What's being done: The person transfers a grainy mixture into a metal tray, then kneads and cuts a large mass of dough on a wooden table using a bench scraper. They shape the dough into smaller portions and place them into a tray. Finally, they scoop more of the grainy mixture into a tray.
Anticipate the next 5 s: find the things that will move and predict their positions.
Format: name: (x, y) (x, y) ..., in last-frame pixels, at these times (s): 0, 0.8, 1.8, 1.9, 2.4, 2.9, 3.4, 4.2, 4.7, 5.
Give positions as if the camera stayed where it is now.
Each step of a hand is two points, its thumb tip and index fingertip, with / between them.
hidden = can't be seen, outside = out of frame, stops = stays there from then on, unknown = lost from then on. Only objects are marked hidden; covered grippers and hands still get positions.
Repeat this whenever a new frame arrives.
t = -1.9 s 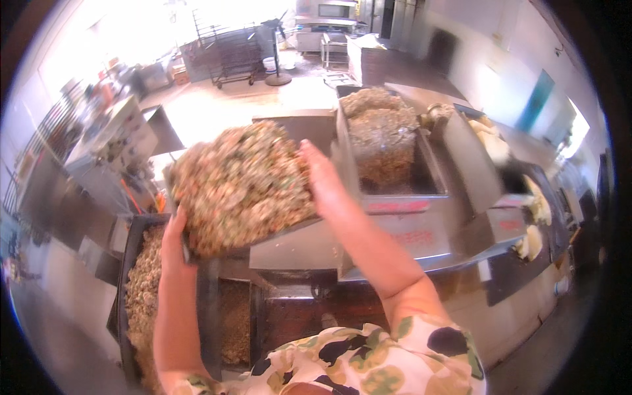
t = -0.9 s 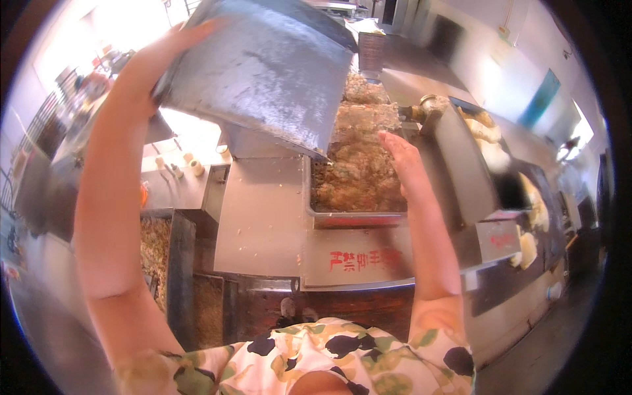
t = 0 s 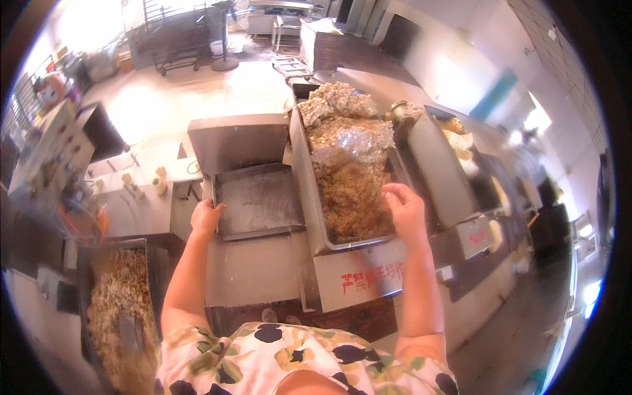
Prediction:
shallow metal scoop tray: (257, 201) (269, 198) stops
batch of grainy nut mixture: (348, 133) (354, 137) (348, 134) (352, 136) (367, 157) (368, 158) (364, 170) stops
left hand: (219, 199)/(213, 196) (355, 107)/(350, 106) (351, 99)/(344, 100) (355, 102)/(347, 103) (385, 191)/(382, 157) (384, 198)/(378, 165) (387, 183)/(384, 160) (277, 283)/(269, 266) (214, 233)/(212, 239) (193, 197)/(200, 216)
right hand: (389, 194)/(385, 188) (393, 195)/(389, 191) (356, 97)/(360, 103) (362, 101)/(365, 107) (387, 195)/(395, 166) (390, 198)/(392, 174) (404, 182)/(393, 172) (409, 190)/(402, 188) (414, 191)/(407, 190) (406, 192)/(399, 192)

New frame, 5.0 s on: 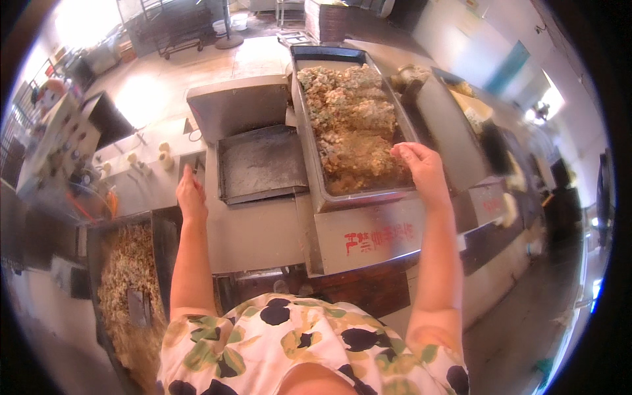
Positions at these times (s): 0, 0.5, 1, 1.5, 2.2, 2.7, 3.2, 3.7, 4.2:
left hand: (186, 167)/(193, 185) (309, 65)/(350, 72) (347, 68)/(381, 82) (403, 114)/(391, 82) (470, 236)/(467, 218) (478, 281)/(479, 277) (488, 254)/(486, 251) (494, 199)/(486, 194) (494, 190)/(489, 188)
right hand: (403, 149)/(397, 150) (410, 123)/(398, 111) (388, 75)/(379, 70) (432, 102)/(400, 101) (461, 287)/(454, 281) (484, 317)/(482, 311) (510, 265)/(506, 261) (496, 223)/(493, 223) (496, 218)/(490, 216)

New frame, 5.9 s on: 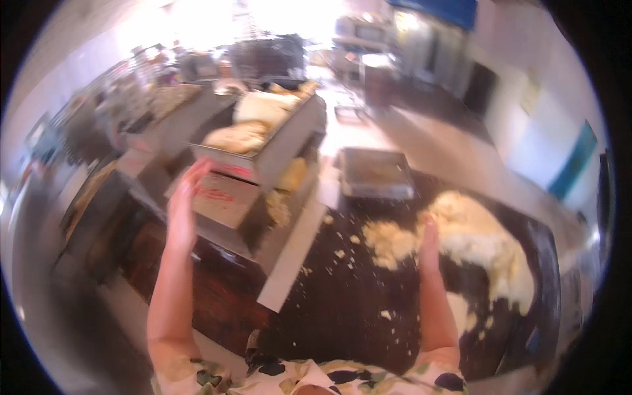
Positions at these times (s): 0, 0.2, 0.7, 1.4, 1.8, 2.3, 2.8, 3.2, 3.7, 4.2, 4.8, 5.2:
smooth dough chunk: (457, 314) (457, 314) (440, 322) (381, 342) (386, 338) (345, 243) (235, 113) (235, 113) (235, 113) (235, 113) hidden hidden
long knife: (504, 351) (504, 351) (504, 351) (504, 351) (504, 351) (504, 351) (504, 351) (504, 351) (504, 351) (504, 351) (504, 351) (530, 331)
left hand: (190, 173)/(209, 163) (213, 279)/(232, 277) (302, 316)/(311, 319) (357, 331)/(363, 334) (384, 329)/(373, 320) (357, 338)/(354, 297) (174, 130)/(145, 107) (297, 326)/(294, 307) (346, 363)/(358, 350) (344, 353)/(351, 338) (381, 343)/(374, 330) (381, 356)/(380, 345)
right hand: (423, 221)/(420, 213) (471, 287)/(471, 285) (458, 305)/(449, 306) (406, 330)/(393, 325) (418, 332)/(399, 325) (391, 241)/(354, 222) (312, 140)/(307, 137) (413, 341)/(417, 335) (436, 388)/(440, 385) (472, 372)/(478, 373) (513, 342)/(513, 345) (517, 347)/(511, 354)

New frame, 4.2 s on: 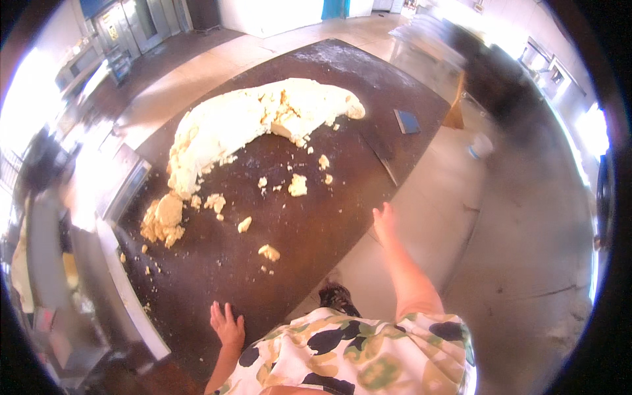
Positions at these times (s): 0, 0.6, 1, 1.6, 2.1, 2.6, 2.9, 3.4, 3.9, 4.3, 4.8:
long knife: (381, 161) (381, 161) (397, 123) (380, 111) stops
blue bench scraper: (407, 121) (407, 121) (407, 121) (408, 120) (413, 142) (268, 180) (363, 146) (268, 199) (342, 231) (216, 239) (273, 319)
small dough scraps: (297, 185) (297, 185) (297, 185) (297, 185) (297, 185) (268, 219) (261, 222) (253, 208) (206, 231) (207, 220) (176, 259)
left hand: (240, 319)/(227, 306) (252, 284)/(235, 281) (266, 292)/(253, 286) (267, 289)/(254, 284) (246, 309)/(232, 313) (246, 298)/(230, 313) (250, 296)/(234, 312) (253, 294)/(236, 306) (201, 338)/(188, 344) (199, 330)/(187, 333) (203, 362)/(191, 365)
right hand: (374, 209)/(384, 203) (392, 144)/(397, 146) (401, 144)/(404, 154) (404, 130)/(419, 123) (418, 146)/(419, 144) (271, 184)/(276, 179) (372, 150)/(373, 147) (271, 198)/(278, 192) (352, 232)/(353, 221) (217, 229)/(221, 228) (296, 309)/(283, 313)

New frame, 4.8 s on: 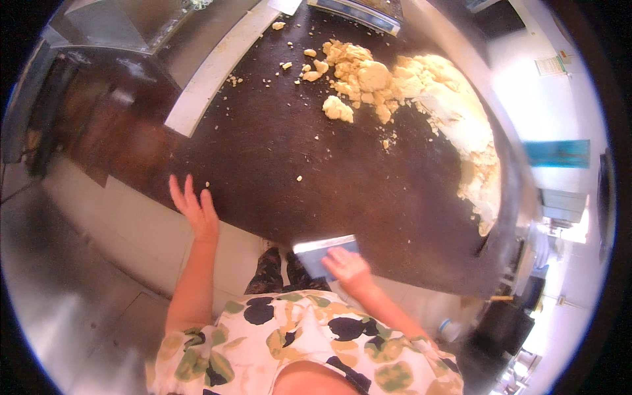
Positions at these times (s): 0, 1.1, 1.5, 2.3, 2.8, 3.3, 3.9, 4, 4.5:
blue bench scraper: (326, 256) (346, 101) (234, 190) (224, 82) (256, 21) (289, 24) (340, 44) (349, 40) (350, 47)
small dough scraps: (338, 109) (354, 96) (352, 112) stops
left hand: (205, 191)/(190, 177) (201, 217)/(194, 204) (187, 154)/(168, 134) (201, 141)/(179, 112) (192, 148)/(171, 118) stops
right hand: (337, 267)/(328, 257) (357, 123)/(351, 101) (248, 206)/(237, 192) (242, 104)/(238, 93) (262, 37)/(267, 37) (296, 33)/(307, 31) (351, 51)/(359, 52) (355, 48)/(364, 51) (361, 56)/(375, 56)

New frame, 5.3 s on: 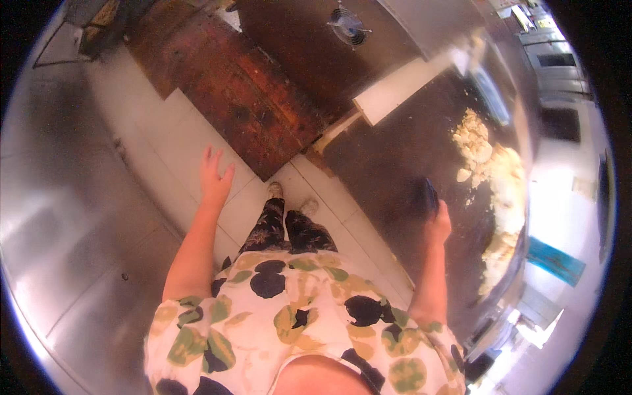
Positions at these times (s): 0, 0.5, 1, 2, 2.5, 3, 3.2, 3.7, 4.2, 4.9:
long knife: hidden hidden (477, 290) (477, 290) (477, 290) (477, 290) (477, 290) (477, 290) (477, 290) (493, 297)
blue bench scraper: (427, 197) (423, 198) (420, 200) (420, 203) (426, 236) (437, 304) (448, 313) (455, 312) (465, 312) (486, 318)
left hand: (231, 166)/(222, 151) (231, 221)/(224, 210) (232, 225)/(225, 216) (244, 172)/(243, 161) (293, 177)/(293, 173) (399, 229)/(402, 227) (420, 255)/(423, 254) (447, 252)/(449, 252) (445, 268)/(447, 266) (470, 288)/(473, 286)
right hand: (435, 212)/(441, 200) (412, 214)/(423, 200) (402, 214)/(417, 204) (406, 223)/(424, 201) (423, 242)/(426, 241) (438, 311)/(434, 309) (447, 318)/(444, 316) (455, 317)/(452, 316) (468, 311)/(466, 315) (485, 306)/(489, 301)

